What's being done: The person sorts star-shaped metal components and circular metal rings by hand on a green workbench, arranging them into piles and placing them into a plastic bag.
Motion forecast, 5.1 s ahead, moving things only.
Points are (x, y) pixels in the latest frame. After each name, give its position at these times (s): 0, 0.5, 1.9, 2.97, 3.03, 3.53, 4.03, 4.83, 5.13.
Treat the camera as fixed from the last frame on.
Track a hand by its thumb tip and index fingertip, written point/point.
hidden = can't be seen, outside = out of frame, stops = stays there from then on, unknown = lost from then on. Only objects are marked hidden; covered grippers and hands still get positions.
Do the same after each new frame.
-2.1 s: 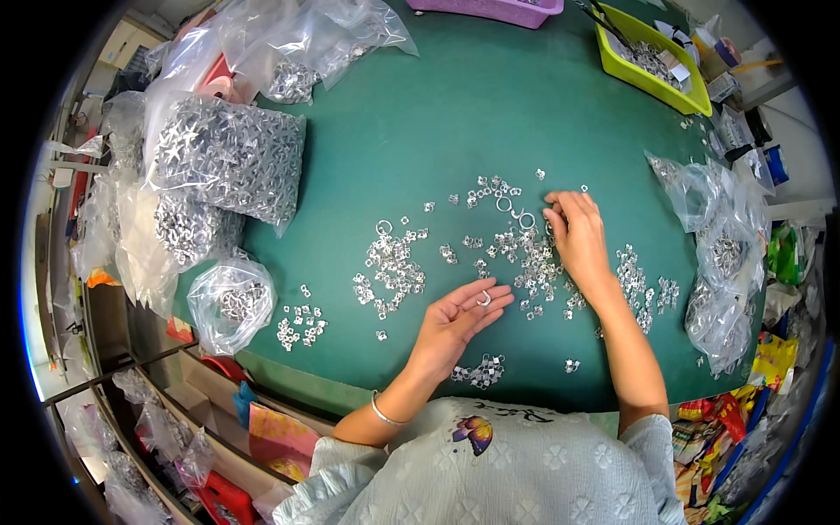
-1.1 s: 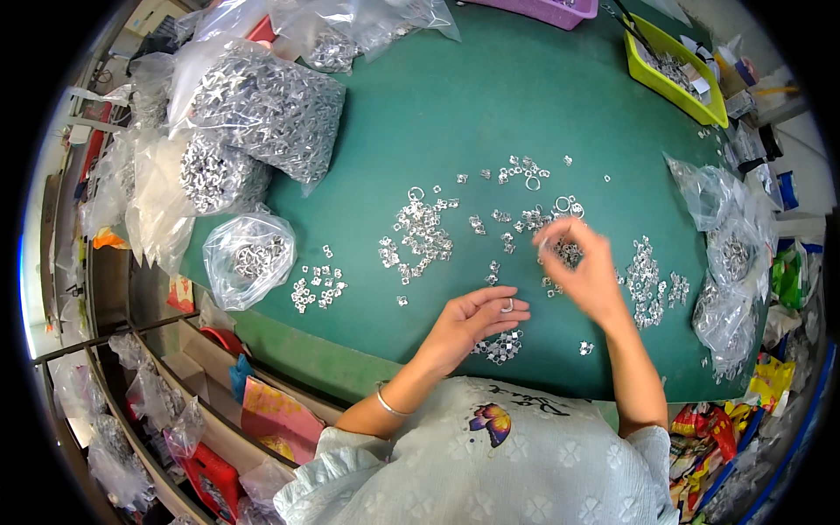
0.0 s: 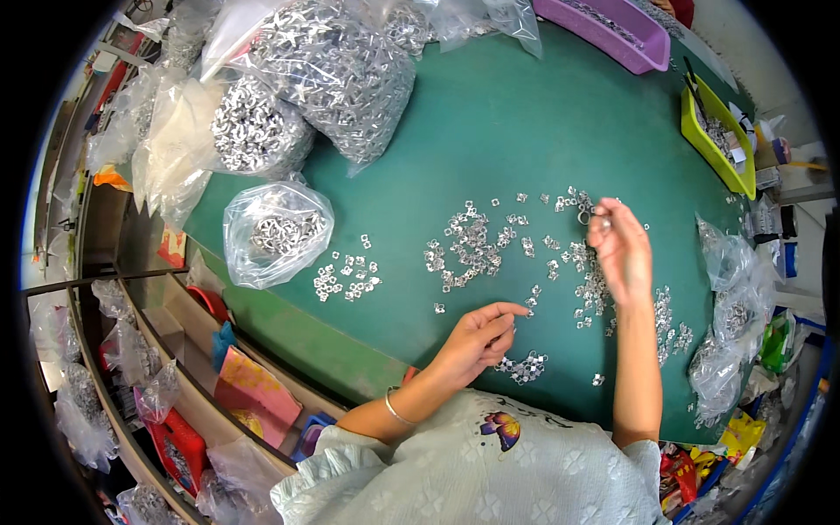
right hand: (615, 206)/(598, 198) (589, 216)/(604, 215) (602, 239)/(611, 234) (678, 235)/(660, 262) (663, 228)/(650, 260) (582, 237)/(595, 243) (626, 220)/(631, 226) (593, 228)/(604, 231) (587, 236)/(599, 241)

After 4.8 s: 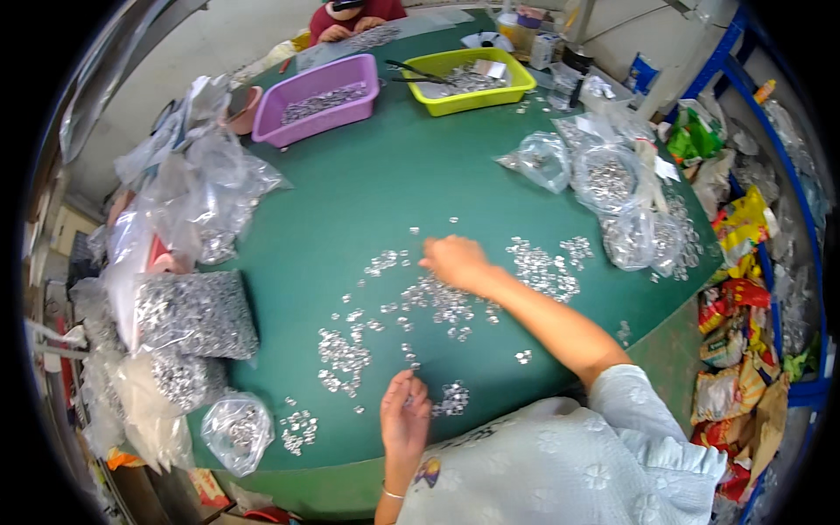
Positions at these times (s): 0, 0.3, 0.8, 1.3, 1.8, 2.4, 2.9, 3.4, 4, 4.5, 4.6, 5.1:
left hand: (403, 382)/(407, 371) (410, 388)/(415, 377) (403, 385)/(407, 374) (417, 375)/(421, 365) (421, 379)/(425, 371) (433, 384)/(435, 367) (439, 388)/(444, 373) (437, 388)/(441, 373) (431, 383)/(433, 367) (433, 383)/(438, 367) (433, 383)/(437, 365) (449, 367)/(467, 351)
right hand: (420, 264)/(432, 255) (421, 272)/(436, 265) (453, 260)/(464, 255) (664, 288)/(666, 298) (673, 284)/(676, 290) (688, 260)/(679, 268) (515, 287)/(505, 293) (512, 282)/(494, 280) (565, 236)/(549, 237) (493, 280)/(492, 267) (477, 286)/(479, 277) (489, 350)/(484, 340)

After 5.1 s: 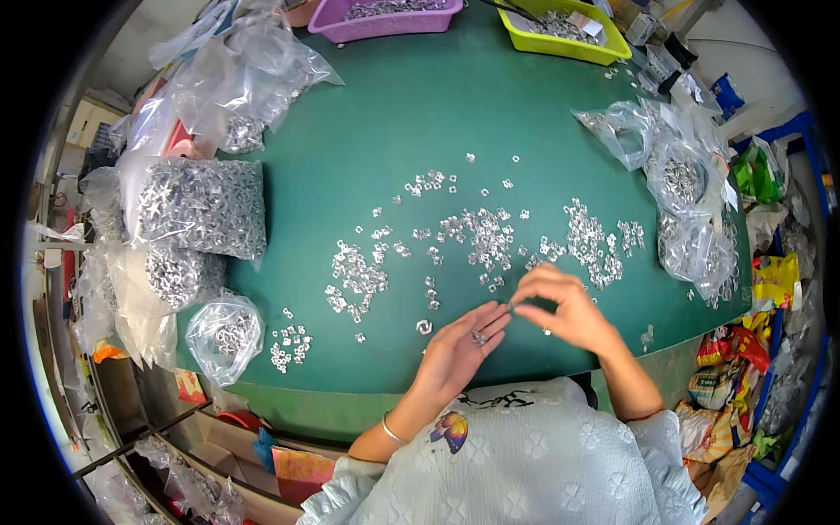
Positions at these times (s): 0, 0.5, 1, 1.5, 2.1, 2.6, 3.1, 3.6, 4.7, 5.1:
silver ring-shaped piece: (424, 327) (424, 327) (424, 327) (424, 327) (424, 327) (418, 324) (458, 348) (501, 328) (623, 268) (635, 272)
tiny cluster of metal charms: (547, 329) (546, 329) (538, 349) (482, 392) (475, 387) hidden hidden hidden hidden hidden
handful of metal charms: (466, 352) (466, 352) (466, 352) (454, 354) (466, 373) (473, 384) (463, 388) (415, 420) (443, 352) hidden
left hand: (474, 315)/(495, 302) (518, 364)/(534, 359) (512, 382)/(531, 384) (480, 370)/(505, 372) (455, 354)/(490, 354) (468, 357)/(488, 362) (472, 363)/(470, 376) (419, 393)/(422, 421) (432, 314)/(444, 318) (431, 308)/(439, 309)
right hand: (520, 309)/(519, 298) (543, 336)/(546, 319) (536, 353)/(534, 343) (475, 361)/(460, 338) (451, 391)/(428, 367) (438, 335)/(424, 318) (467, 350)/(459, 335) (489, 330)/(485, 319) (637, 270)/(624, 251) (645, 272)/(638, 254)

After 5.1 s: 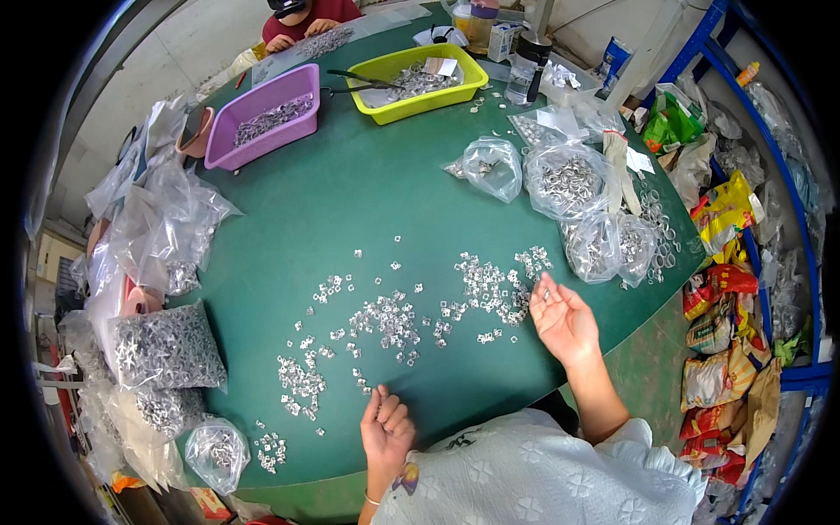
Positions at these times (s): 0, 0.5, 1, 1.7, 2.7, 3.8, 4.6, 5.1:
silver ring-shaped piece: (546, 295) (549, 294) (450, 332) hidden hidden hidden hidden hidden
handful of metal charms: hidden hidden hidden hidden (409, 427) (390, 409) (388, 413) (401, 421)
large pile of square metal charms: (390, 322) (390, 322) (390, 322) (390, 322) (430, 342) stops
left hand: (373, 390)/(377, 391) (369, 389)/(372, 417) (384, 395)/(397, 424) (345, 422)/(362, 447) (396, 402)/(417, 401) (402, 390)/(409, 390) (400, 397)/(405, 391) (397, 395)/(404, 391)
right hand: (562, 287)/(547, 274) (564, 289)/(547, 275) (467, 321)/(448, 310) (243, 431)/(226, 419) (435, 375)/(415, 355) (412, 388)/(405, 383) (412, 394)/(400, 386) (412, 389)/(403, 389)

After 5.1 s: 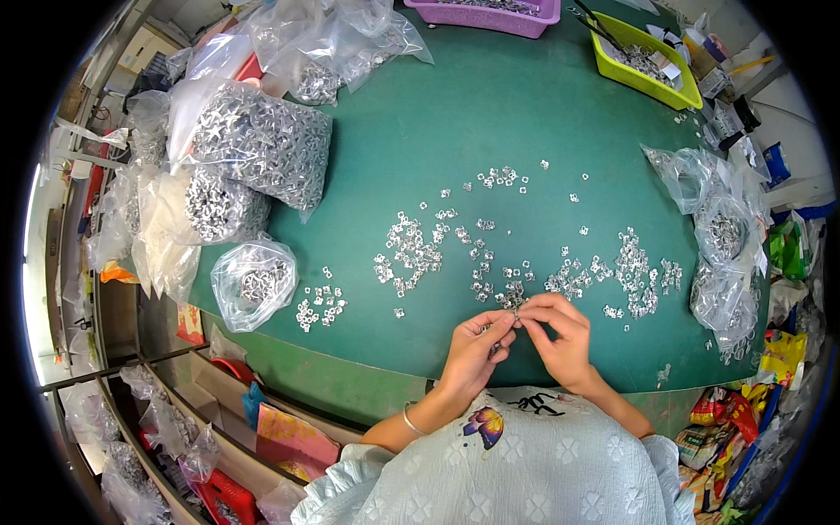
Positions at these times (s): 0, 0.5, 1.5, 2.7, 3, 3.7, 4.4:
handful of metal charms: (493, 344) (498, 345) (490, 329) (508, 350) (507, 342) (509, 358) (500, 350)
oblong pile of square metal charms: (634, 274) (634, 274) (634, 274) (620, 263) (602, 302) (602, 302) (594, 300)
left hand: (508, 316)/(515, 316) (505, 313)/(514, 311) (516, 318)/(521, 310) (518, 311)/(531, 325) (505, 308)/(522, 329) (524, 322)/(539, 326) (506, 316)/(518, 345)
right hand: (527, 320)/(522, 315) (526, 318)/(526, 313) (531, 314)/(527, 308) (601, 289)/(625, 264) (617, 292)/(633, 267) (617, 288)/(633, 260) (579, 280)/(577, 244)

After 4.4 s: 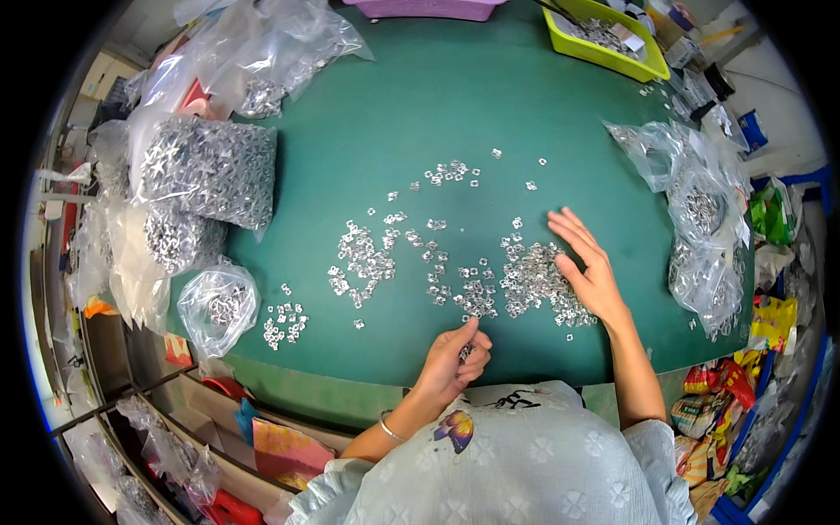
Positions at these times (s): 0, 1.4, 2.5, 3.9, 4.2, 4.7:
handful of metal charms: (466, 352) (431, 351) (431, 354) (443, 372) (431, 376) (429, 376)
left hand: (469, 316)/(484, 345) (430, 318)/(454, 342) (427, 319)/(452, 343) (441, 341)/(463, 368) (429, 345)/(452, 370) (425, 346)/(449, 371)
right hand: (544, 272)/(539, 234) (388, 248)/(388, 236) (392, 238)/(388, 228) (339, 317)/(327, 310) (325, 314)/(315, 306) (370, 272)/(363, 260)

